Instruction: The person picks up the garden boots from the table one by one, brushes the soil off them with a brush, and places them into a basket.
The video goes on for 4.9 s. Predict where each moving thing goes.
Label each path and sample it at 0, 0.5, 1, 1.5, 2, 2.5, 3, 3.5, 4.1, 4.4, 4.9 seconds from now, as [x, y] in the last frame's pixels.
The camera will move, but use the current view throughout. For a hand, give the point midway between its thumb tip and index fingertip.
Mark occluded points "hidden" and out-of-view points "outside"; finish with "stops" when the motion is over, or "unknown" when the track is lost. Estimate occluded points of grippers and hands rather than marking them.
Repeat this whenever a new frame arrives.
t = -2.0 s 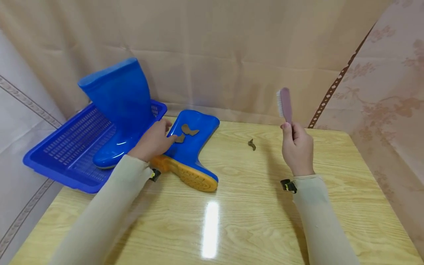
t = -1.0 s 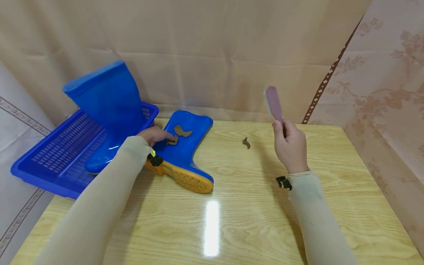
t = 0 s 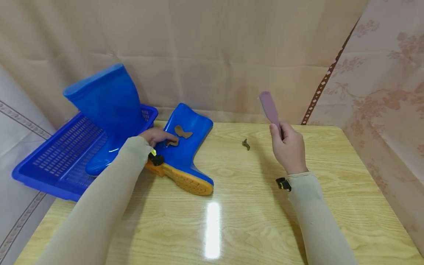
blue rubber boot with yellow sole: [183, 150] [185, 138] [194, 128] [196, 126] [203, 125] stops
pink cleaning brush: [270, 111] [268, 112] [265, 113] [217, 132] [216, 131] [217, 132] [220, 132] [213, 130] [215, 130] stops
bow-shaped piece of brown soil: [183, 132] [181, 123] [187, 123] [191, 129] [197, 129] [201, 122] [199, 128] [203, 125] [200, 122] stops
chunky piece of brown soil: [172, 143] [173, 138] [189, 141] [197, 142] [202, 144] [229, 172] stops
left hand: [173, 136] [178, 129] [184, 126] [189, 128] [197, 128] [192, 114] [196, 127] [197, 126] [192, 119] [199, 123] [195, 120]
right hand: [273, 130] [271, 130] [267, 132] [227, 142] [224, 139] [225, 140] [229, 137] stops

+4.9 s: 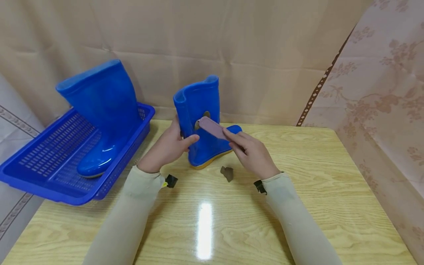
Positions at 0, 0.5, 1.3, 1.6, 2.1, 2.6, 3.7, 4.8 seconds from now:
blue rubber boot with yellow sole: [202, 124] [204, 124] [206, 124] [203, 123] [204, 124] [199, 123] [201, 122] [194, 120]
bow-shaped piece of brown soil: [201, 120] [203, 119] [205, 125] [205, 121] [204, 123] [204, 129] [206, 129] [202, 129]
left hand: [194, 120] [197, 121] [198, 121] [194, 120] [196, 120] [189, 119] [189, 123] [186, 128]

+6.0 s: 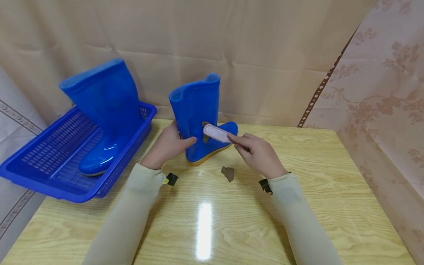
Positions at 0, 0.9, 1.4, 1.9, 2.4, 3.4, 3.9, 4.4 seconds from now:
blue rubber boot with yellow sole: [200, 121] [199, 121] [200, 121] [201, 122] [203, 122] [199, 119] [202, 122] [211, 127]
pink cleaning brush: [221, 135] [234, 143] [236, 131] [223, 138] [217, 136] [233, 130] [239, 126] [236, 129]
bow-shaped piece of brown soil: [205, 132] [218, 136] [230, 157] stops
left hand: [192, 126] [191, 125] [192, 125] [195, 127] [198, 129] [189, 124] [202, 131] [199, 134]
right hand: [232, 140] [243, 146] [244, 136] [232, 141] [230, 140] [244, 139] [248, 136] [245, 137]

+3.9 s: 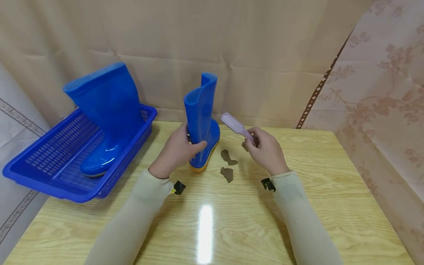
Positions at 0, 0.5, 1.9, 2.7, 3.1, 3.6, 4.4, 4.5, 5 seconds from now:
blue rubber boot with yellow sole: [201, 124] [210, 129] [213, 124] [200, 117] [203, 123] [206, 124] stops
pink cleaning brush: [237, 127] [235, 130] [263, 109] [241, 120] [222, 128] [224, 132] [222, 129] [224, 132] [221, 130]
left hand: [202, 132] [199, 135] [197, 130] [194, 121] [200, 124] stops
right hand: [246, 137] [243, 138] [266, 123] [250, 131] [234, 137] stops

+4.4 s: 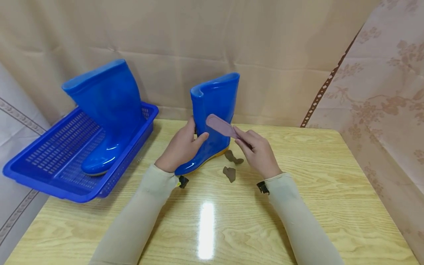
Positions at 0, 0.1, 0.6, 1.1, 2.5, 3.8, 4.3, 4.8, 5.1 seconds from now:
pink cleaning brush: [225, 128] [227, 132] [224, 129] [228, 134] [225, 130] [228, 133] [235, 136] [228, 130] [232, 127]
right hand: [235, 135] [236, 137] [235, 136] [236, 138] [237, 138] [238, 142] [247, 148] [240, 143] [242, 142]

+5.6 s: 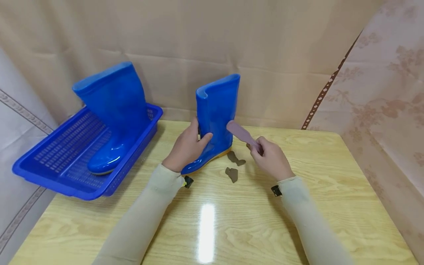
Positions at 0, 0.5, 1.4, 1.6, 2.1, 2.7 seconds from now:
blue rubber boot with yellow sole: [215, 124] [215, 124] [216, 124] [216, 124] [216, 118] [150, 89]
pink cleaning brush: [243, 135] [276, 156] [280, 170] stops
left hand: [208, 125] [208, 125] [208, 124] [208, 124] [204, 117] [138, 88]
right hand: [256, 150] [283, 168] [269, 143] [258, 135] [261, 134] [262, 134]

